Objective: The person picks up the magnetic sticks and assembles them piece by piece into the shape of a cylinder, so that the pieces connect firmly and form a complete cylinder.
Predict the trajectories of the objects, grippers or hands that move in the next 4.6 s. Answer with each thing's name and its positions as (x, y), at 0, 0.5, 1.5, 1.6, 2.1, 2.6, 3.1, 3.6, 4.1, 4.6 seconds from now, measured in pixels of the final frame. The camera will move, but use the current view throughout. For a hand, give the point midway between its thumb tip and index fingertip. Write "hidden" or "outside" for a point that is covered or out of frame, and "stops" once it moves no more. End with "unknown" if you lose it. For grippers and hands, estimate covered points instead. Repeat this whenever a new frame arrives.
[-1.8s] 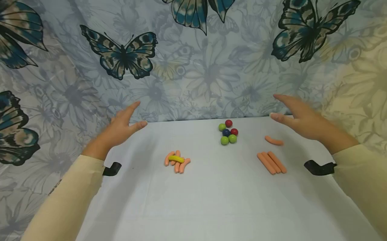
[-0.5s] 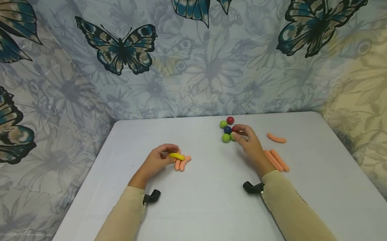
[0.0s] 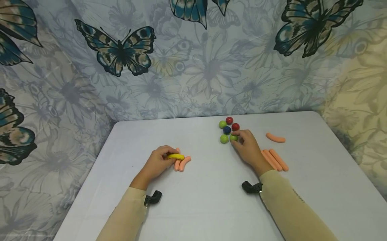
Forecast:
yellow curved magnetic stick: (177, 156) (182, 150) (210, 155) (211, 155) (217, 157) (217, 156) (221, 157) (232, 155) (236, 154) (238, 152)
green magnetic ball: (233, 138) (236, 142) (235, 153) (233, 154) (229, 157) (229, 158) (233, 157) (243, 159) hidden hidden
left hand: (184, 157) (188, 151) (216, 156) (217, 156) (225, 157) (222, 157) (214, 146) (202, 137) (201, 135) (220, 136)
right hand: (238, 138) (240, 141) (238, 152) (237, 153) (232, 158) (232, 159) (236, 157) (240, 155) (243, 155) (245, 153)

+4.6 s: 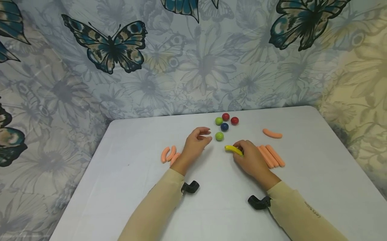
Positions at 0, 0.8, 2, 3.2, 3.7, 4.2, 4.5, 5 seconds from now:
yellow curved magnetic stick: (234, 149) (235, 148) (226, 154) (230, 155) stops
green magnetic ball: (220, 137) (218, 138) (212, 151) (221, 151) stops
peach curved magnetic stick: (179, 160) (179, 160) (179, 160) (179, 160) (179, 160) (186, 165) (190, 165) (194, 159)
left hand: (216, 133) (226, 137) (220, 152) (186, 128) (183, 137) (197, 158) (199, 163) (203, 160)
right hand: (241, 150) (240, 148) (230, 155) (234, 153) (234, 153) (234, 153) (234, 153) (233, 156)

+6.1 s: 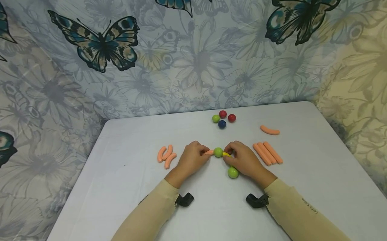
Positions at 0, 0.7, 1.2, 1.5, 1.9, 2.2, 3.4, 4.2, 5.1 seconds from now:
yellow curved magnetic stick: (227, 155) (232, 152) (232, 166) (232, 166) (232, 167) (232, 168) stops
green magnetic ball: (233, 173) (227, 166) (223, 172) (223, 172) (224, 172) (224, 174) stops
green magnetic ball: (218, 153) (226, 144) (229, 149) (229, 149) (229, 150) (231, 151) stops
green magnetic ball: (216, 118) (216, 118) (216, 118) (216, 118) (216, 118) (216, 118) (207, 123) (199, 145) (207, 149)
peach curved magnetic stick: (208, 153) (213, 142) (217, 144) (217, 144) (218, 144) (220, 145) (222, 145) (220, 146) (219, 147)
left hand: (216, 153) (204, 138) (181, 128) (176, 131) (186, 124) (205, 109) (217, 123) (207, 145) (214, 149)
right hand: (230, 155) (234, 146) (232, 149) (232, 149) (233, 149) (235, 151) (235, 153) (233, 152) (230, 153)

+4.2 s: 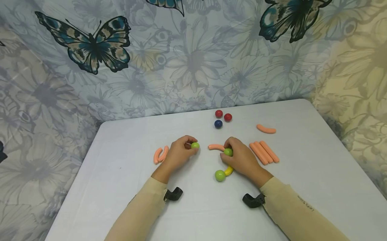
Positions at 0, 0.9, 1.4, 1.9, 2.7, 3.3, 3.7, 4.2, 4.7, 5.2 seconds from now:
yellow curved magnetic stick: (229, 170) (229, 171) (229, 171) (229, 171) (230, 171) (229, 171) (228, 171) (227, 168) (226, 165) (222, 163)
green magnetic ball: (220, 175) (221, 177) (221, 177) (221, 177) (220, 177) (220, 177) (220, 177) (219, 177) (216, 176) (211, 170)
green magnetic ball: (195, 146) (203, 149) (203, 150) (203, 150) (203, 150) (203, 150) (204, 148) (201, 146) stops
peach curved magnetic stick: (164, 161) (164, 161) (164, 161) (164, 161) (174, 165) (191, 161) (197, 160) (194, 158) (193, 158) (197, 160)
left hand: (203, 145) (210, 149) (195, 134) (173, 134) (182, 159) (198, 157) (205, 155) (201, 152) (200, 150) (203, 154)
right hand: (229, 152) (226, 153) (227, 154) (226, 153) (227, 153) (227, 153) (226, 153) (223, 158) (225, 169) (223, 167)

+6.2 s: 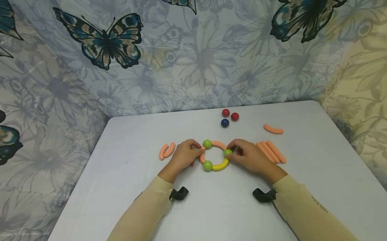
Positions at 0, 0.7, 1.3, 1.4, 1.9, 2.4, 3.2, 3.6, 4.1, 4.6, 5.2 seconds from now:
yellow curved magnetic stick: (221, 167) (216, 167) (216, 164) (216, 163) (212, 160) (206, 158) stops
green magnetic ball: (208, 165) (204, 161) (204, 157) (203, 157) (201, 151) (200, 146) stops
green magnetic ball: (228, 153) (229, 158) (227, 155) (228, 155) (225, 156) (219, 158) stops
green magnetic ball: (207, 144) (213, 142) (213, 139) (213, 139) (216, 137) (219, 138) stops
peach curved magnetic stick: (220, 145) (222, 145) (222, 143) (223, 143) (224, 142) (225, 146) (224, 148) stops
peach curved magnetic stick: (202, 155) (204, 149) (204, 146) (204, 146) (206, 141) stops
peach straight magnetic stick: (276, 151) (276, 151) (276, 151) (276, 151) (276, 151) (276, 151) (276, 151) (276, 151) (277, 152) (283, 146) (248, 136)
left hand: (208, 149) (212, 156) (213, 153) (214, 153) (209, 150) (206, 146) (204, 145) (204, 145) (205, 145) (204, 148) (203, 149)
right hand: (232, 154) (233, 158) (231, 154) (230, 154) (230, 157) (229, 159) (268, 127) (281, 134) (277, 143) (286, 139) (254, 133)

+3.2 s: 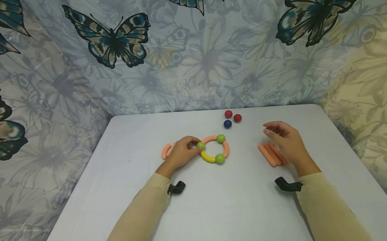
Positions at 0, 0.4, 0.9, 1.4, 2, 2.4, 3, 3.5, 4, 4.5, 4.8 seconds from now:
peach straight magnetic stick: (279, 154) (279, 154) (279, 154) (286, 148) (251, 138) (226, 148) (207, 138) (201, 139) stops
right hand: (271, 129) (284, 136) (280, 145) (289, 142) (257, 135) (231, 145) (212, 138) (206, 138) (204, 138) (208, 133) (228, 132)

